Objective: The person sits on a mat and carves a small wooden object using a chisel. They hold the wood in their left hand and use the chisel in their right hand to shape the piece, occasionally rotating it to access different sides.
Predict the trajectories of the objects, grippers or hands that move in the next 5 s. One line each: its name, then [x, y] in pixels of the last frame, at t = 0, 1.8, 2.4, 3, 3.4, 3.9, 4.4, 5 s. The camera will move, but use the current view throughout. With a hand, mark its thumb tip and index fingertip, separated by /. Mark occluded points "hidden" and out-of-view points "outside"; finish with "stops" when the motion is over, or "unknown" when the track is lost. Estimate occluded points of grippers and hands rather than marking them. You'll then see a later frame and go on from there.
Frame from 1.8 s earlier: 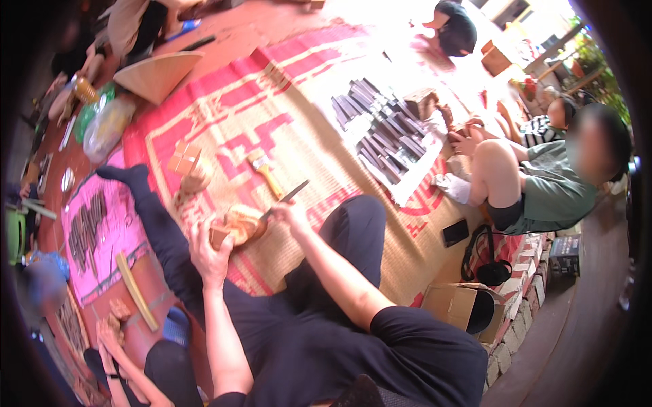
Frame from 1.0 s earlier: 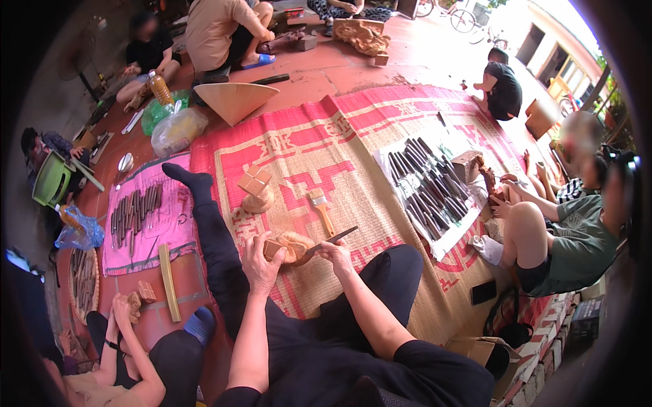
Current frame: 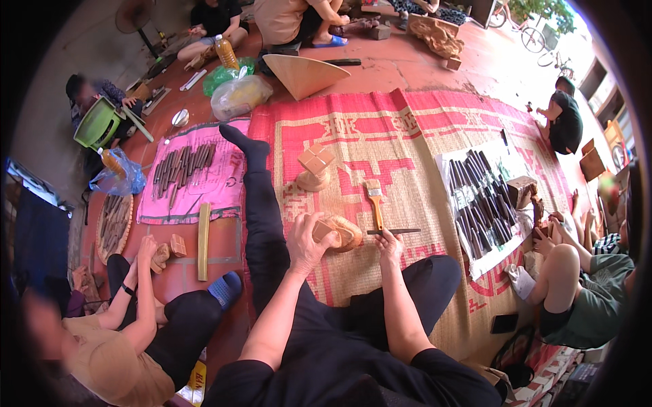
left hand: [335, 233]/[323, 217] [333, 231]/[320, 213] [339, 233]/[325, 214] [342, 235]/[328, 215] [346, 240]/[333, 217] [346, 242]/[332, 219] [346, 245]/[335, 221] [348, 245]/[339, 221]
right hand: [383, 229]/[389, 233] [384, 224]/[386, 224] stops

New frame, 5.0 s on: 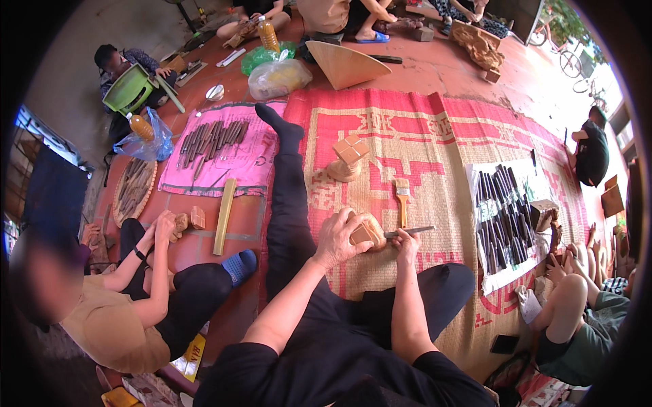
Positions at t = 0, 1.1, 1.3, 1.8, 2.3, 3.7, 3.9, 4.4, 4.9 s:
carved wooden figurine with block end: [368, 233] [369, 233] [366, 233] [367, 233] [365, 233] [359, 228] stops
left hand: [370, 243]/[365, 218] [370, 246]/[366, 220] [368, 245]/[364, 220] [369, 246]/[365, 220] [367, 246]/[363, 221] [361, 233]/[349, 211] [357, 229]/[343, 209] [354, 226]/[342, 207] [351, 226]/[338, 206]

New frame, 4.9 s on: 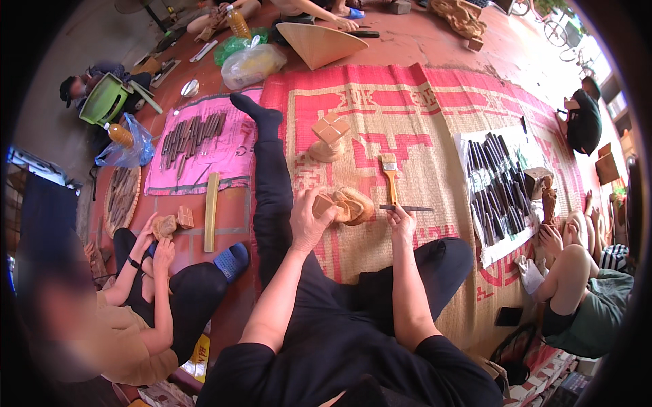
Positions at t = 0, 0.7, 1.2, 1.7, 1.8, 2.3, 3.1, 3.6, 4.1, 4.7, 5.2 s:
dark flat metal chisel: [405, 208] [404, 206] [398, 202] [391, 200] [398, 202] [403, 201] [397, 197] [391, 198] [406, 201] [391, 200] [400, 203]
right hand: [395, 204]/[399, 206] [393, 202]/[394, 204] [389, 200]/[391, 202] [381, 199]/[384, 201] [387, 200]/[389, 201] [390, 199]/[392, 201] [387, 197]/[390, 199] [383, 198]/[387, 201] [393, 197]/[395, 201] [385, 200]/[387, 201] [389, 202]/[391, 203]

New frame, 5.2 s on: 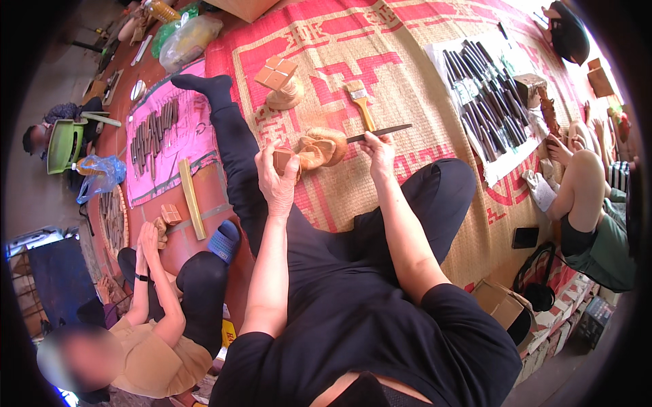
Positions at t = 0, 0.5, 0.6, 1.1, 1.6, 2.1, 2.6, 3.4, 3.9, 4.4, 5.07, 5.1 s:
carved wooden figurine with block end: [312, 151] [309, 152] [308, 152] [312, 152] [314, 154] [319, 156] [327, 157] [327, 162] stops
dark flat metal chisel: [379, 132] [383, 134] [370, 133] [375, 132] [384, 131] [365, 130] [386, 129] [380, 129] [366, 128] [384, 127] [371, 129] [377, 127]
left hand: [296, 157]/[277, 143] [293, 156]/[275, 143] [291, 156]/[274, 143] [299, 156]/[279, 142] [298, 162]/[279, 146] [314, 169]/[292, 145] [324, 174]/[309, 147] [330, 182]/[312, 156] [332, 179]/[312, 154] [331, 179]/[314, 162] [314, 167]/[306, 142] [314, 166]/[306, 142]

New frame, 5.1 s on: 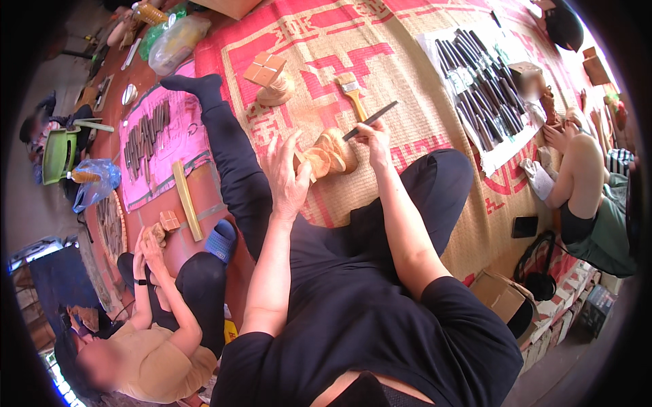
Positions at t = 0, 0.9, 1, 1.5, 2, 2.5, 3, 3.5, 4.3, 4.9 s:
carved wooden figurine with block end: [325, 157] [328, 158] [328, 159] [328, 161] [331, 161] [329, 163] [328, 164] [326, 161] [299, 158] [309, 161]
dark flat metal chisel: [371, 119] [386, 118] [372, 117] [364, 119] [384, 116] [376, 118] [376, 123] [377, 123] [362, 127] [355, 128]
left hand: [307, 162]/[298, 137] [314, 165]/[312, 143] [313, 166]/[311, 144] [316, 169]/[314, 146] [319, 172]/[316, 145] [318, 176]/[313, 147] [315, 175]/[299, 143] [318, 170]/[289, 137] [299, 154]/[272, 136] [306, 161]/[289, 149]
right hand: [360, 123]/[363, 122] [370, 119]/[373, 119] [361, 121]/[364, 120] [356, 122]/[360, 123] [368, 119]/[371, 120] [366, 120]/[370, 122] [364, 124]/[366, 125] [356, 128]/[358, 125] [347, 131]/[351, 129] [341, 134]/[345, 135]

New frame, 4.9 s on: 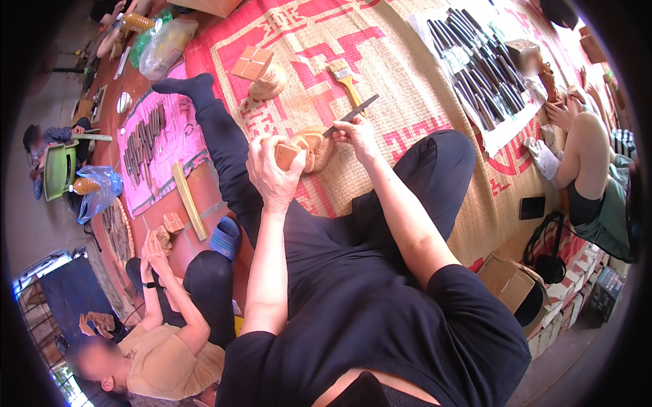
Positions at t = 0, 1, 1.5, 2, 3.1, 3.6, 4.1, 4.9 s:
carved wooden figurine with block end: [304, 152] [306, 154] [308, 153] [314, 154] [310, 153] [311, 153] [317, 154] [321, 155]
dark flat metal chisel: [351, 115] [370, 109] [362, 107] [357, 110] [352, 110] [356, 114] [370, 108] [366, 107]
left hand: [301, 151]/[282, 141] [306, 162]/[286, 149] [321, 163]/[298, 146] [330, 170]/[309, 151] [316, 161]/[298, 150] [318, 159]/[301, 148] [322, 161]/[306, 150] [324, 170]/[310, 158]
right hand: [337, 122]/[342, 122] [349, 114]/[354, 115] [350, 115]/[353, 113] [347, 116]/[349, 117] [343, 120]/[347, 121] [348, 119]/[354, 120] stops

